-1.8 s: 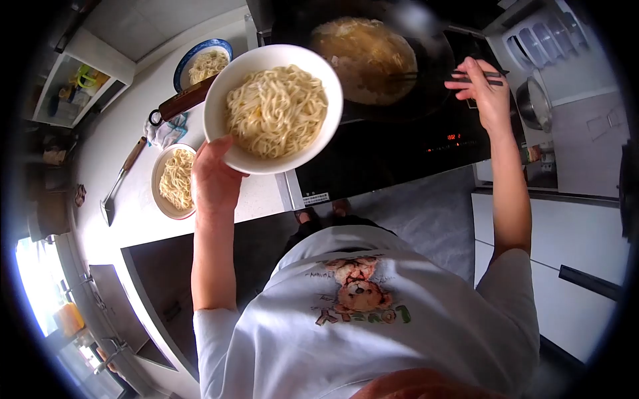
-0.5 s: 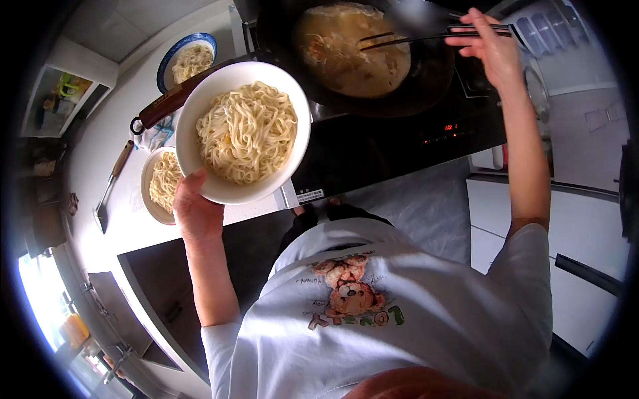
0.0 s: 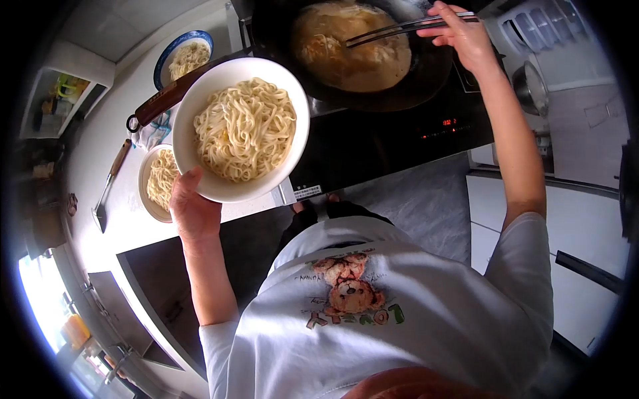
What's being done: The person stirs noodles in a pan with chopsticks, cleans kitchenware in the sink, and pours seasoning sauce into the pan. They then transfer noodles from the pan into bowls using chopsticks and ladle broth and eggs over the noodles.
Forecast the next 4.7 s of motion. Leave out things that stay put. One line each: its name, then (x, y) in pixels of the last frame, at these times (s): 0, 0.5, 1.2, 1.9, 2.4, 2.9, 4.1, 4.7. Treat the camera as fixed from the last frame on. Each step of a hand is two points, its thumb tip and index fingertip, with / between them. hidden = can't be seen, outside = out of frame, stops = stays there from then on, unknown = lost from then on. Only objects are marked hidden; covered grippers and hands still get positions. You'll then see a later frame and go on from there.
white bowl of noodles: (241, 130) (236, 136) (238, 139) (235, 137) (251, 115) (274, 85) (234, 142) (246, 145)
pair of long black chopsticks: (411, 27) (433, 37) (444, 59) (363, 31) hidden hidden (357, 39) (436, 7)
left hand: (190, 173)/(200, 148) (188, 179)/(197, 154) (192, 180)/(199, 154) (188, 179)/(197, 153) (196, 152)/(210, 133) (222, 109)/(242, 103) (191, 179)/(200, 159) (206, 177)/(215, 161)
right hand: (440, 4)/(432, 13) (476, 20)/(463, 21) (476, 34)/(466, 39) (425, 16)/(414, 22) outside unknown

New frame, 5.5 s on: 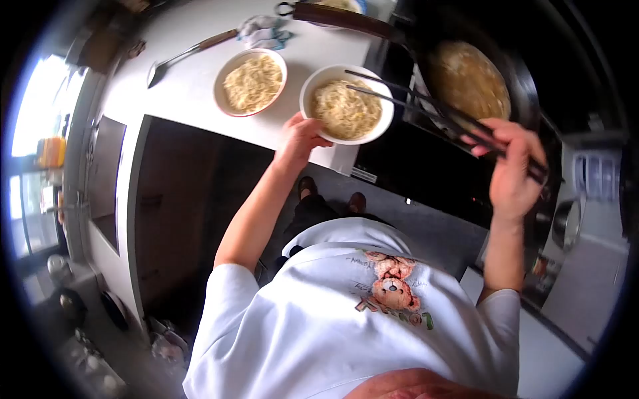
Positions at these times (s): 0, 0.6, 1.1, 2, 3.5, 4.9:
white bowl of noodles: (346, 105) (328, 100) (339, 89) (339, 89) (339, 89) (356, 105)
pair of long black chopsticks: (446, 117) (226, 30) (211, 47) (256, 35) stops
metal ladle with wooden handle: (190, 51) (190, 51) (190, 51) (190, 51) (190, 26) (590, 131)
left hand: (319, 122)/(326, 113) (311, 104)/(317, 99) (284, 134)/(295, 126) (209, 67)/(201, 62) (170, 21)/(176, 5) (325, 123)/(329, 112)
right hand: (522, 137)/(499, 129) (221, 40)/(222, 33) (205, 64)/(206, 64) (233, 47)/(235, 46) outside/(176, 13) (616, 148)/(614, 134)

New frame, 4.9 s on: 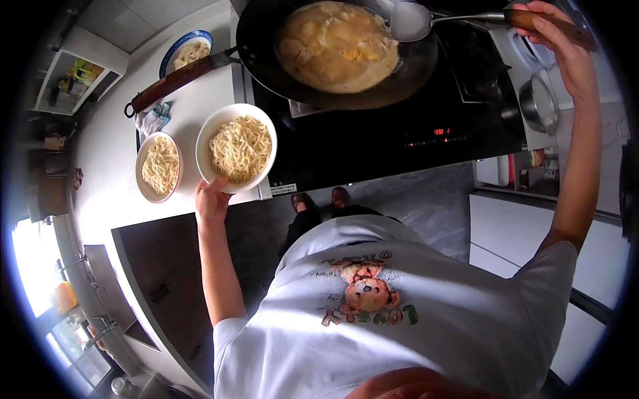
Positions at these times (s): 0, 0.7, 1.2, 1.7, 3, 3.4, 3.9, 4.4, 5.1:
white bowl of noodles: (237, 148) (229, 153) (235, 145) (237, 144) (299, 34) (277, 37) (251, 55) (272, 44) (230, 60)
metal ladle with wooden handle: (489, 17) (446, 67) (460, 102) (496, 73) (471, 38) (455, 58) (438, 58) (456, 26) (418, 73)
left hand: (222, 178)/(223, 164) (205, 188)/(205, 168) (198, 185)/(198, 157) (197, 180)/(199, 153) (261, 44)/(269, 50) (228, 51)/(240, 47) (201, 67)/(214, 63) (222, 48)/(240, 56) (181, 82)/(200, 77)
right hand: (540, 19)/(529, 1) (507, 84)/(497, 72) (514, 130)/(507, 113) (544, 104)/(538, 82) (556, 101)/(545, 71) (503, 88)/(500, 74) (498, 88)/(488, 75) (552, 78)/(537, 53) (471, 94)/(464, 82)

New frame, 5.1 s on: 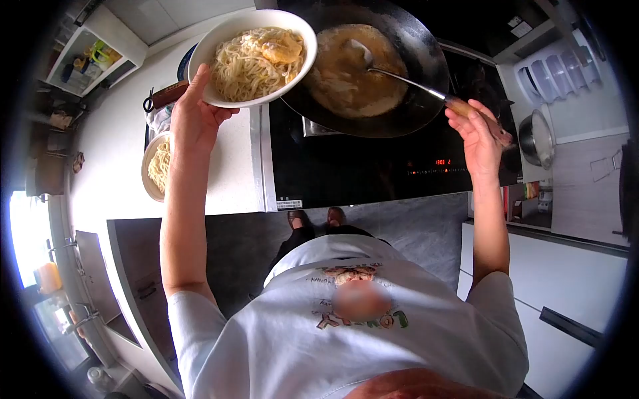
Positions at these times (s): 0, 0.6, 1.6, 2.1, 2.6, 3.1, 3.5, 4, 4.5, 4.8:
white bowl of noodles: (253, 59) (274, 60) (242, 63) (266, 64) (273, 61) (241, 76) (258, 75) (284, 67) (242, 81) (245, 85)
metal ladle with wooden handle: (427, 90) (461, 52) (417, 89) (464, 50) (460, 55) (416, 95) (447, 73) (471, 58) (418, 92) (417, 92)
left hand: (204, 70)/(222, 71) (227, 63)/(243, 69) (194, 76)/(211, 78) (216, 69)/(234, 75) (224, 65)/(243, 69) (190, 91)/(209, 87) (207, 85)/(227, 86) (232, 70)/(253, 77) (187, 97)/(205, 90) (190, 100)/(208, 94)
right hand: (475, 111)/(470, 101) (532, 97)/(520, 78) (475, 115)/(468, 104) (542, 101)/(531, 82) (526, 110)/(521, 89) (467, 120)/(465, 111) (515, 115)/(508, 100) (554, 120)/(548, 96) (467, 119)/(465, 109) (471, 118)/(468, 108)

